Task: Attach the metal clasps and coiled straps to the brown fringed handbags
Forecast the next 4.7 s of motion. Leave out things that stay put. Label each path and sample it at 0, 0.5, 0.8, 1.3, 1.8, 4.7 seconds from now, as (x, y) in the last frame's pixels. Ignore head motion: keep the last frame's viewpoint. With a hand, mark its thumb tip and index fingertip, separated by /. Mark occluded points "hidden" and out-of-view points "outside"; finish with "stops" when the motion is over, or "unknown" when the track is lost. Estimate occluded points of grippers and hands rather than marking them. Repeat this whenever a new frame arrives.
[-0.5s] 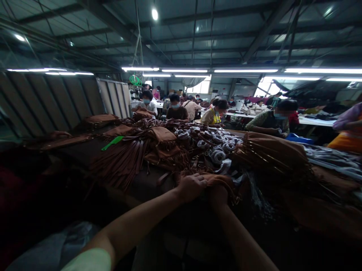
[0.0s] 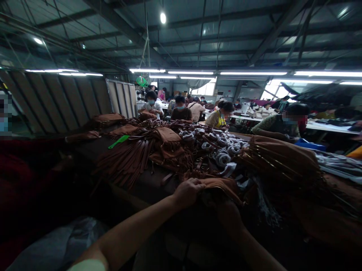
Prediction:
brown fringed handbag: (167, 135) (167, 135) (167, 135) (167, 135) (167, 135) (186, 146)
left hand: (201, 191)/(207, 187) (195, 204)/(198, 192) (186, 198)/(184, 197) (188, 200)/(181, 201) (181, 190)/(176, 193) (186, 146)/(185, 140)

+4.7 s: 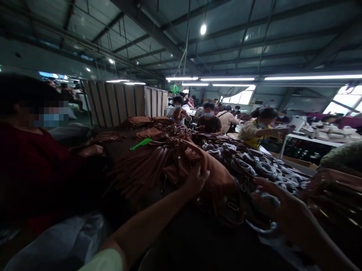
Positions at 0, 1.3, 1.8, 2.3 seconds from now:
brown fringed handbag: (209, 172) outside (233, 270) outside
left hand: (209, 171)/(208, 161) outside outside (204, 269)/(207, 246)
right hand: (252, 189)/(255, 177) outside outside outside

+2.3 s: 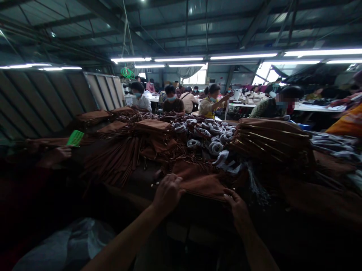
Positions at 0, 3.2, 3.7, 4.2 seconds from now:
brown fringed handbag: (199, 184) (196, 175) (196, 179) (194, 180)
right hand: (223, 194)/(222, 189) (222, 191)/(223, 184) (222, 195)/(224, 184) (219, 185)/(216, 183)

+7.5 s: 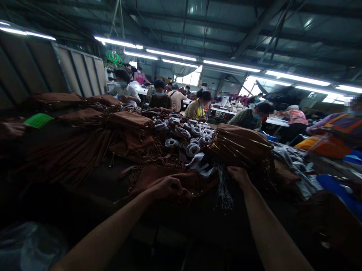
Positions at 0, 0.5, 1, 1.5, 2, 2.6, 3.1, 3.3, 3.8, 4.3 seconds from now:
brown fringed handbag: (167, 181) (164, 179) (162, 180) (161, 179) (161, 180) (160, 180) (160, 180) (159, 179) (164, 182) (164, 180)
coiled strap in white wrap: (172, 143) (172, 143) (172, 143) (172, 143) (172, 143) (172, 143) (172, 143) (172, 143) (172, 143) (174, 135)
left hand: (182, 196)/(181, 192) (182, 196)/(182, 192) (182, 197)/(181, 193) (181, 197)/(182, 193) (180, 196)/(181, 193) (182, 195)/(182, 191) (184, 194)/(185, 189) (183, 185)/(183, 185) (177, 158)/(176, 159) (175, 141)/(171, 138)
right hand: (228, 169)/(227, 169) (224, 170)/(225, 169) (235, 161)/(235, 159) (202, 179)/(203, 181) (180, 206)/(180, 211) (178, 198)/(178, 201) (178, 197)/(179, 199) (182, 188)/(181, 189) (180, 181)/(179, 182) (181, 183)/(179, 185)

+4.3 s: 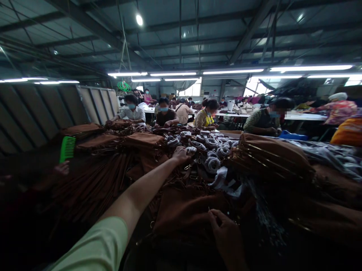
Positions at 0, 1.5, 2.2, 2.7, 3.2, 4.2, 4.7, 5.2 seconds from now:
coiled strap in white wrap: (190, 151) (189, 214) (189, 228) (189, 230) (190, 231) stops
left hand: (192, 157)/(188, 155) (197, 199)/(197, 197) (207, 213)/(210, 212) (213, 203)/(209, 205) (214, 202)/(216, 204) (219, 209)/(218, 208) (219, 209)/(218, 209) (214, 208)/(215, 208)
right hand: (211, 213)/(208, 214) (209, 213)/(206, 214) (211, 212)/(206, 216) (210, 219)/(210, 211) (223, 200)/(221, 198) (217, 208)/(217, 205) stops

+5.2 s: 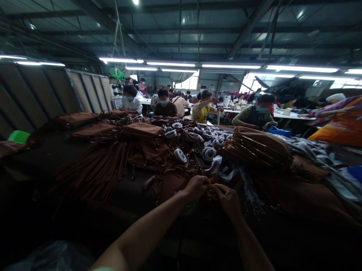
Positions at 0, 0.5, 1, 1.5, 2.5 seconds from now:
brown fringed handbag: (184, 187) (184, 187) (189, 188) (194, 193) (190, 192)
coiled strap in white wrap: (191, 207) (190, 205) (194, 198) (202, 222) hidden
left hand: (210, 187)/(211, 187) (207, 186)/(207, 185) (195, 195)/(194, 188) (187, 206)/(189, 192) (166, 194)/(161, 196)
right hand: (214, 187)/(212, 186) (213, 187)/(210, 186) (201, 194)/(203, 182) (210, 213)/(204, 198) (195, 200)/(195, 194)

